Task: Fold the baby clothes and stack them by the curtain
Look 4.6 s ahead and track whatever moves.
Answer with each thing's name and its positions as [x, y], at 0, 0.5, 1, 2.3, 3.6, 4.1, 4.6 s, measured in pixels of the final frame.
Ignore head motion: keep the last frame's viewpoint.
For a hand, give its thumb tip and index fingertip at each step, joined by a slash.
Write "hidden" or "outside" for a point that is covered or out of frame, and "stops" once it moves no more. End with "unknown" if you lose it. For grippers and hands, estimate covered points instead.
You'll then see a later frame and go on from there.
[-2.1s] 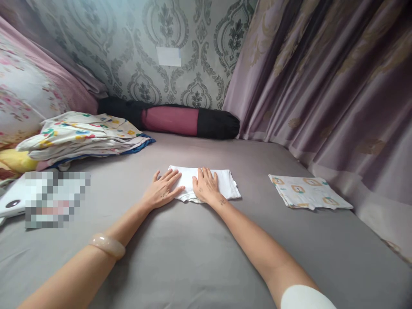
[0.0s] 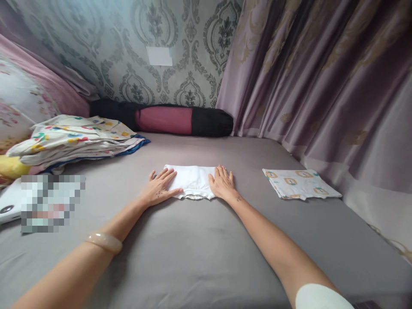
folded white baby garment: [194, 181] [194, 181] [194, 181] [198, 182] [196, 181] [257, 175] [303, 174]
left hand: [181, 190]/[178, 173] [192, 187]/[190, 172] [190, 181]/[189, 170] [176, 176]/[171, 166] unknown
right hand: [211, 175]/[216, 168] [196, 180]/[199, 170] [203, 176]/[207, 168] [220, 172]/[218, 166] [230, 178]/[230, 180] [279, 173]/[279, 174] [325, 173]/[324, 170]

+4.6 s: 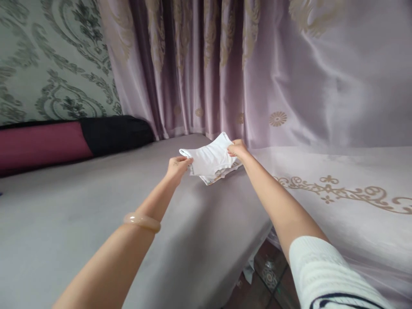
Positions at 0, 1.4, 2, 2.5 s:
folded white baby garment: [210, 159] [216, 167] stops
left hand: [195, 160]/[192, 163] [203, 170]/[200, 172] [210, 176]/[206, 170] [206, 172]/[205, 171]
right hand: [229, 150]/[228, 148] [231, 159]/[232, 155] [229, 156]/[233, 155] [219, 155]/[222, 153]

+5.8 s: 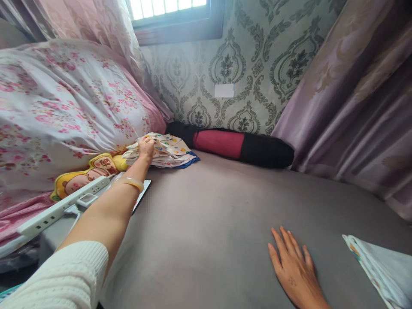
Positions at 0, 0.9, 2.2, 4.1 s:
baby shirt with colorful letter print: [161, 146] [231, 166] [255, 229] [247, 165]
left hand: [155, 139]/[155, 137] [217, 129]/[219, 133] [219, 197]/[225, 191] unknown
right hand: [271, 248]/[273, 231] [261, 218]/[262, 202] [294, 205]/[288, 204] [332, 120]/[322, 128]

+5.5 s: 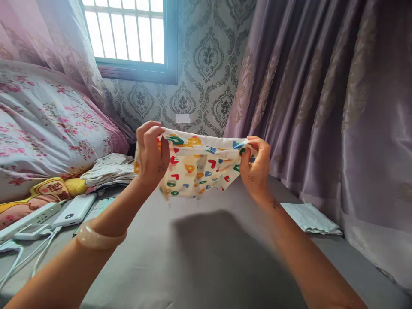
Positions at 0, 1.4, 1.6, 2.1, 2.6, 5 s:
baby shirt with colorful letter print: [198, 165] [200, 222] [200, 222] [200, 218] [198, 217] [199, 214]
left hand: [165, 140]/[168, 131] [188, 177]/[186, 181] stops
right hand: [248, 149]/[248, 140] [217, 182]/[218, 182] [216, 182]/[217, 184] [215, 181]/[216, 183] [225, 183]/[227, 187] [236, 187]/[236, 188]

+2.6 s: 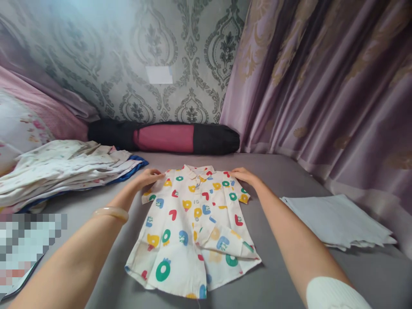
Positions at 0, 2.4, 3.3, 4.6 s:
baby shirt with colorful letter print: [194, 220] [195, 219] [194, 210] [194, 225]
right hand: [228, 173]/[231, 177] [244, 177]/[243, 179] [250, 189]/[250, 191] [236, 293]/[227, 298]

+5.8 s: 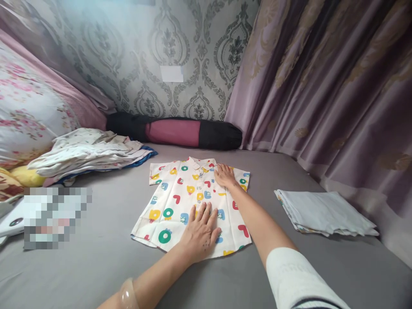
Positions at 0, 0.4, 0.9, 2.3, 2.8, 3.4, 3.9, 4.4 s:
right hand: [216, 170]/[218, 165] [208, 172]/[212, 168] [207, 169]/[210, 163] [178, 166]/[182, 160] [191, 192]/[188, 184] [220, 215]/[218, 201] [243, 218]/[238, 205] [262, 214]/[253, 214]

